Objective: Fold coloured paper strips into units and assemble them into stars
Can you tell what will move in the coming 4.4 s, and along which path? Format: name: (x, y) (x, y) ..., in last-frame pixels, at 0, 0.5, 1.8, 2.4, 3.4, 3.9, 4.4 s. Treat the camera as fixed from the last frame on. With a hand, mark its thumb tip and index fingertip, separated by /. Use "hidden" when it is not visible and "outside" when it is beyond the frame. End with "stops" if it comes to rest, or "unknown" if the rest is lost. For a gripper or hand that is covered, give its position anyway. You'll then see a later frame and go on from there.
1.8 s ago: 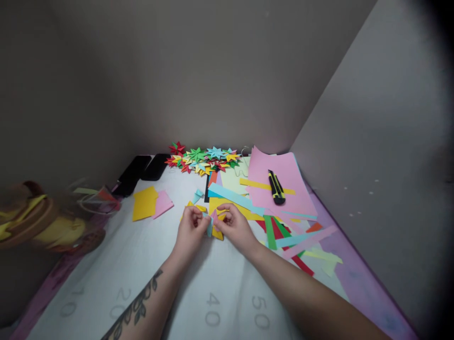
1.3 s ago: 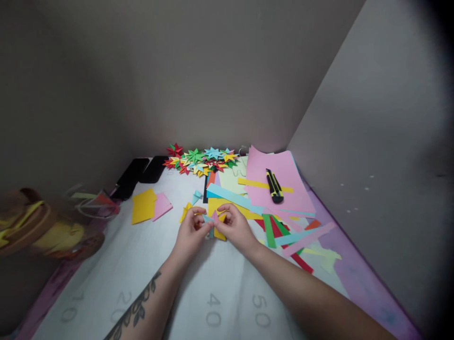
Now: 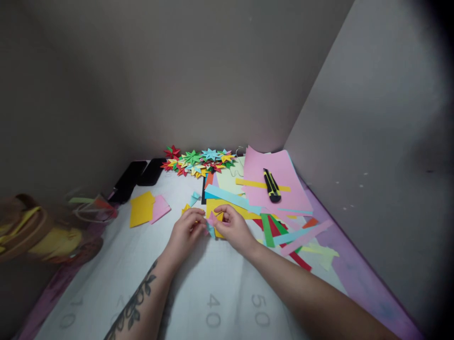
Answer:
light blue folded paper unit: (194, 198) (194, 198) (194, 198) (194, 198) (194, 198) (193, 192) (177, 178)
left hand: (203, 223)/(206, 227) (203, 223)/(206, 224) (207, 224)/(209, 223) (204, 219)/(201, 230) (209, 222)/(204, 232) (198, 194)/(192, 191) (187, 177)/(185, 176)

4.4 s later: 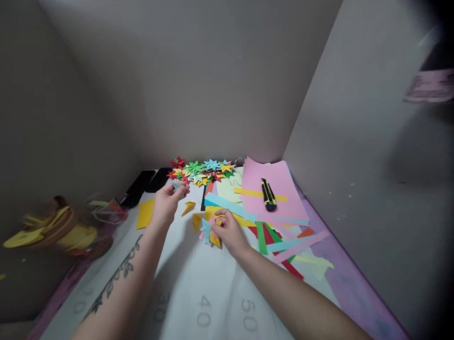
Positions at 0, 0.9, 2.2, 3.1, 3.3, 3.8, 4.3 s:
light blue folded paper unit: (178, 186) (201, 227) (201, 228) (202, 229) stops
left hand: (186, 185)/(185, 185) (206, 228)/(202, 230) (202, 226)/(200, 229) (204, 227)/(201, 229) (206, 228)/(202, 222) (204, 228)/(201, 221) (201, 231)/(206, 228)

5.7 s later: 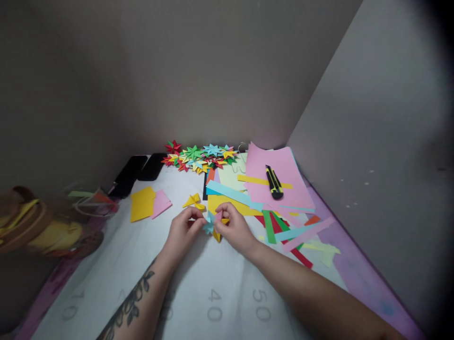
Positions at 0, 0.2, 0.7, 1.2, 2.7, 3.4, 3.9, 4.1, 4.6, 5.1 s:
partly assembled multicoloured paper star: (212, 223) (212, 222) (213, 222) (212, 224) (214, 222) (217, 219) stops
yellow folded paper unit: (191, 200) (191, 200) (191, 200) (191, 200) (191, 200) (186, 196) (193, 203) (197, 207) (206, 220) (207, 219)
left hand: (204, 220)/(202, 220) (204, 220)/(207, 221) (208, 221)/(208, 220) (206, 217)/(200, 230) (212, 224)/(206, 211) (190, 195)/(188, 194) unknown
right hand: (216, 220)/(217, 213) (217, 220)/(217, 213) (216, 220)/(216, 214) (215, 223)/(215, 214) (215, 219)/(221, 210) (219, 213)/(225, 204) (222, 211)/(227, 203) (223, 210)/(229, 202) (222, 211)/(229, 201) (221, 213)/(228, 204)

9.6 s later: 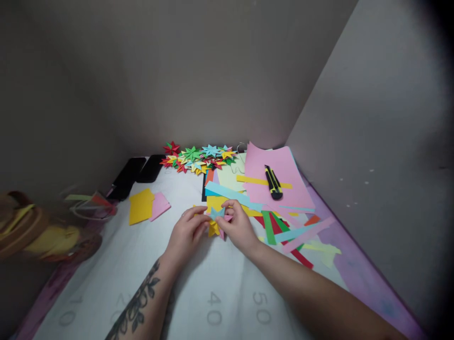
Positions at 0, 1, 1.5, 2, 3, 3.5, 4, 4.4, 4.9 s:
partly assembled multicoloured paper star: (217, 220) (215, 224) (215, 224) (215, 224) (214, 223) (214, 223) (214, 223) (213, 229) (219, 220)
left hand: (204, 223)/(211, 220) (203, 220)/(210, 220) (206, 221)/(211, 217) (206, 221)/(209, 218) (207, 223)/(208, 220) (206, 218)/(207, 222) (207, 217)/(202, 215) (198, 214)/(192, 209) (198, 213)/(192, 201)

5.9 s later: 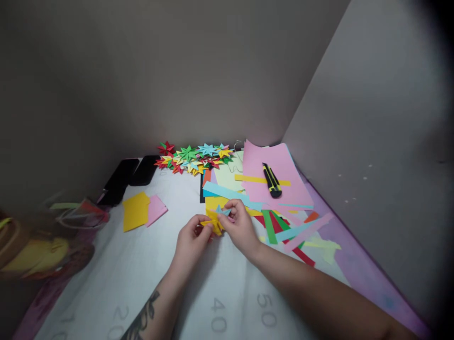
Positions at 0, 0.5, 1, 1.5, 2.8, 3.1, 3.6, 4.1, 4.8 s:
left hand: (214, 224)/(211, 224) (212, 224)/(203, 221) (208, 221)/(201, 220) (208, 219)/(201, 220) (209, 221)/(204, 222) (207, 220)/(203, 223) (206, 218)/(201, 222) (205, 223)/(207, 221) (202, 224)/(208, 225)
right hand: (220, 215)/(226, 208) (221, 215)/(228, 209) (218, 219)/(223, 212) (217, 220)/(223, 212) (217, 221)/(223, 212) (217, 222)/(222, 211) (215, 224)/(221, 210) (218, 223)/(223, 212) (218, 220)/(225, 210)

